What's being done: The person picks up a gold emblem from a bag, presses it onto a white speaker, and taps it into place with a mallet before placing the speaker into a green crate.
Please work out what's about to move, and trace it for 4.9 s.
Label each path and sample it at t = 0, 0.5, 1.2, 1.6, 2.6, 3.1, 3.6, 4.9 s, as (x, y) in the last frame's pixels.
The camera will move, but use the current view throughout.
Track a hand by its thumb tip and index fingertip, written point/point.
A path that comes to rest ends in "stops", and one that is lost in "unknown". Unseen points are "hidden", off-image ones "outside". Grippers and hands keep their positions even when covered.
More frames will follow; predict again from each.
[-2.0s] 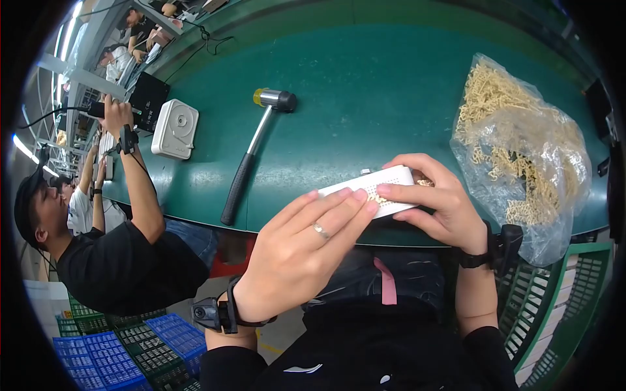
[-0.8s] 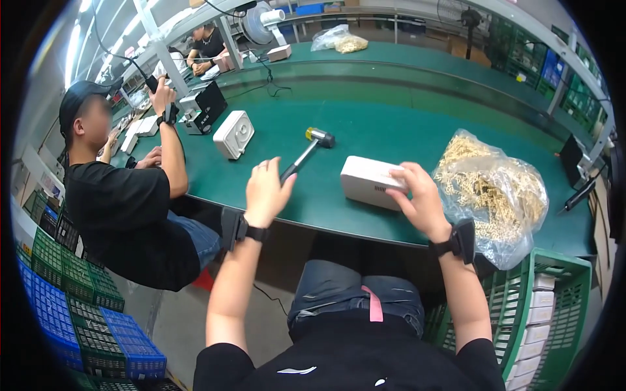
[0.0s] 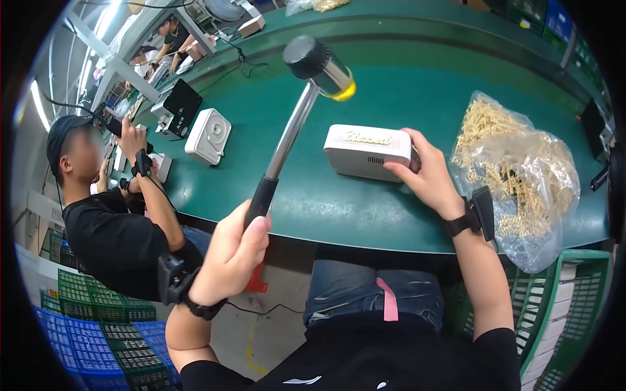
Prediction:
mallet with yellow and black head: (279, 156) (287, 162) (344, 178) (276, 161) (292, 170) stops
white speaker: (370, 152) (370, 155) (369, 154) (393, 140) (395, 133) stops
white speaker: (208, 137) (208, 137) (208, 137) (208, 137) (230, 142) (370, 183) (356, 178) (365, 180)
gold script emblem: (369, 139) (369, 141) (367, 139) (394, 124) stops
gold script emblem: hidden hidden hidden hidden (481, 123) (401, 148) hidden hidden
left hand: (263, 219)/(264, 233) (265, 219)/(265, 230) (304, 216)/(296, 223) (271, 194)/(265, 199) (233, 158)/(206, 136) (401, 202)/(403, 159) (373, 219)/(367, 203) (365, 205)/(371, 190)
right hand: (389, 166)/(397, 136) (389, 167)/(399, 137) (392, 166)/(399, 138) (411, 149)/(423, 123) (474, 128)/(478, 109) (421, 148)/(405, 125) (388, 208)/(381, 200) (382, 204)/(374, 165)

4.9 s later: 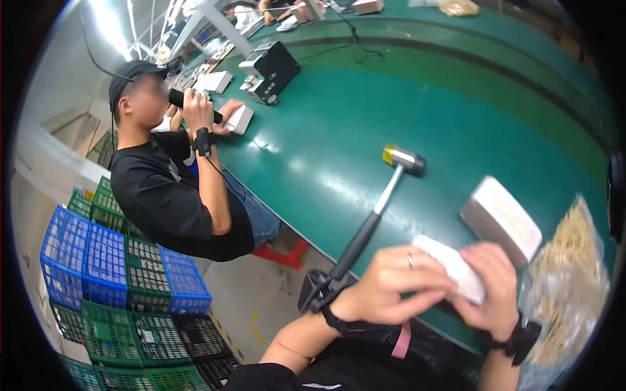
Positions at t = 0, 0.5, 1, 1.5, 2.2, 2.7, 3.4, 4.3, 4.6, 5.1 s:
mallet with yellow and black head: (379, 207) (379, 207) (379, 207) (379, 207) (379, 207) (379, 207) (361, 208) (383, 238) (412, 276) (439, 302)
white speaker: (450, 269) (456, 276) (460, 264) (459, 278) (457, 274) (455, 270) (469, 248) (473, 247) (467, 249) (460, 244)
gold script emblem: hidden (395, 270) (441, 265) (451, 280) (452, 275) (452, 271) (468, 245) (469, 244) (473, 253) (464, 244)
left hand: (438, 296)/(451, 287) (376, 276)/(388, 269) (410, 265)/(435, 258) (429, 285)/(459, 281) (422, 326)/(443, 276) (413, 320)/(440, 273) (327, 263)/(337, 261) (335, 301)/(326, 296) (346, 317)/(333, 310) (380, 332)/(375, 323)
right hand: (451, 291)/(465, 253) (456, 291)/(470, 259) (454, 291)/(470, 251) (446, 301)/(471, 255) (456, 299)/(467, 276) (459, 293)/(460, 277) (473, 272)/(499, 238) (473, 273)/(500, 238) (464, 279)/(492, 245) (468, 281)/(499, 237)

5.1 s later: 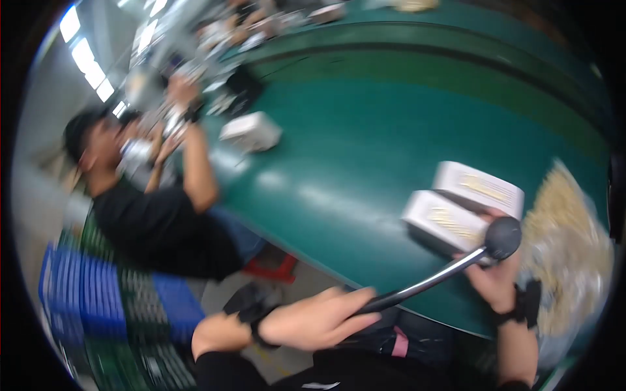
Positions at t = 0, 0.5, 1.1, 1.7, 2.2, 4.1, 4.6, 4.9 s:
mallet with yellow and black head: (430, 282) (431, 287) (342, 183) (353, 181) stops
white speaker: (479, 191) (479, 191) (479, 191) (479, 191) (443, 220) hidden hidden hidden
white speaker: (447, 224) (466, 223) (460, 226) (517, 253) (515, 252) hidden hidden hidden
gold script emblem: (483, 187) (483, 187) (483, 187) (483, 187) (454, 212) hidden hidden hidden
gold script emblem: (452, 224) (479, 217) (473, 219) (539, 248) (531, 247) hidden hidden hidden
left hand: (373, 322)/(368, 314) (363, 332)/(363, 325) (327, 243)/(321, 229) (407, 208)/(403, 146) (423, 215)/(438, 180) (305, 239)/(304, 213) (263, 113)/(240, 113) (254, 115)/(247, 102)
right hand: (461, 261)/(487, 212) (485, 254)/(514, 212) (479, 256)/(494, 227) (542, 262)/(548, 226) (510, 274)/(535, 223) unknown

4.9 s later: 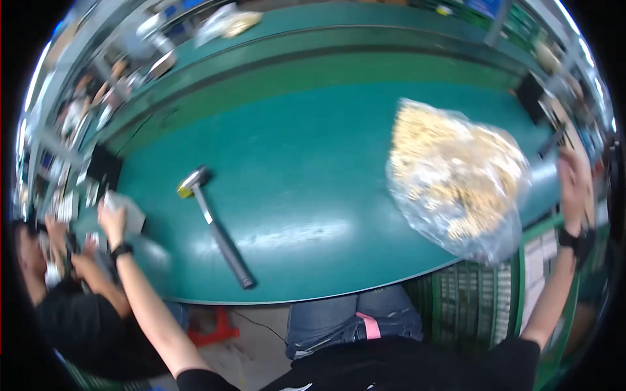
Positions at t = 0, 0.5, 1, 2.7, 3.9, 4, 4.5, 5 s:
white speaker: (123, 213) (195, 233) (344, 255) (340, 262) (351, 257) (351, 255) (343, 256) (344, 198)
gold script emblem: hidden hidden (448, 188) (368, 298) (344, 263) (343, 261) (345, 257) (343, 189)
gold script emblem: hidden hidden hidden (378, 310) (393, 294) (384, 295) (405, 242) (396, 199)
left hand: (129, 199)/(120, 189) (183, 266)/(152, 218) (318, 283)/(332, 249) (372, 305)/(362, 280) (333, 273)/(353, 259) (331, 273)/(351, 259) (258, 268)/(236, 234) (207, 288)/(210, 263)
right hand: (569, 174)/(569, 160) (444, 191)/(450, 181) (447, 203)/(450, 193) (373, 303)/(367, 284) (381, 299)/(397, 287) (375, 299)/(393, 286) (375, 269)/(401, 253) (368, 215)/(385, 196)

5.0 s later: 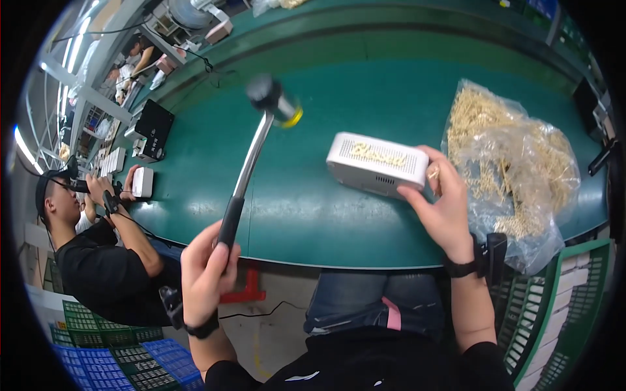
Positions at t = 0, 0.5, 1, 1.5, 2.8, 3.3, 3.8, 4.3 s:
mallet with yellow and black head: (243, 184) (290, 203) (283, 201) (293, 195) (264, 160) stops
white speaker: (143, 182) (143, 182) (143, 182) (143, 182) hidden (216, 157) (355, 221) (352, 222)
gold script emblem: (378, 155) (370, 152) (366, 154) (373, 153) (384, 141) stops
gold script emblem: (433, 173) (427, 177) (423, 178) (429, 177) (478, 200) (403, 219) (417, 235) (372, 295)
left hand: (221, 246)/(229, 222) (242, 263)/(259, 241) (245, 282)/(265, 252) (264, 278)/(278, 249) (193, 114)/(178, 117) (171, 185)/(171, 185) (312, 249)/(313, 259) (364, 285)/(354, 281)
right hand: (402, 187)/(421, 168) (395, 191)/(411, 164) (394, 192)/(409, 161) (396, 191)/(411, 155) (463, 216)/(468, 220) (408, 227)/(400, 218) (412, 251)/(405, 230) (359, 295)/(343, 263)

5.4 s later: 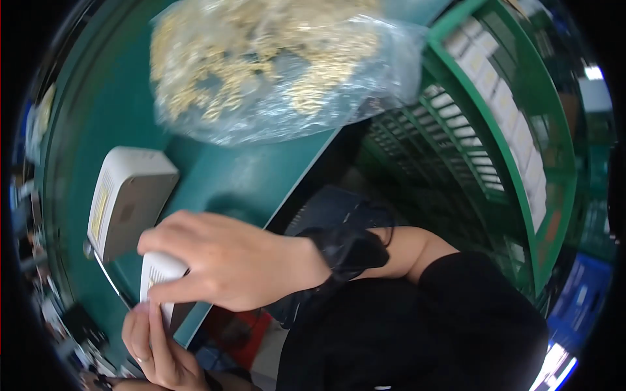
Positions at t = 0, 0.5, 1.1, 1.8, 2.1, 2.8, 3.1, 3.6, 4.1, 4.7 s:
mallet with yellow and black head: (119, 293) (119, 293) (127, 285) (184, 347) (177, 359) (177, 356) (176, 335) (144, 319) (132, 329) (132, 329)
white speaker: (129, 200) (129, 200) (129, 200) (129, 200) (129, 200) (129, 200) (129, 200) (129, 200) (134, 214) (213, 259)
white speaker: (164, 285) (168, 289) (166, 285) (176, 260) (173, 270) (173, 277) (171, 274) (201, 230) (173, 212) (151, 217)
gold script emblem: (100, 210) (100, 210) (100, 210) (100, 210) (100, 210) (100, 210) (100, 210) (100, 210) (110, 224) (193, 281)
gold script emblem: hidden (154, 299) (175, 279) (187, 252) (179, 260) (175, 261) (175, 262) (213, 217) (187, 182) (169, 194)
left hand: (163, 325)/(149, 305) (159, 321)/(137, 309) (155, 323)/(137, 313) outside/(220, 389) outside outside/(217, 389) (218, 388)/(214, 377) (170, 346)/(164, 342) (148, 243)/(101, 220) (201, 285)/(171, 259)
right hand: (187, 292)/(158, 292) (186, 300)/(168, 300) (217, 264)/(163, 231) (227, 247)/(172, 208) (223, 250)/(166, 213) (217, 255)/(162, 217) (220, 255)/(165, 216) (254, 202)/(197, 164) (206, 238)/(168, 176) (247, 242)/(196, 229)

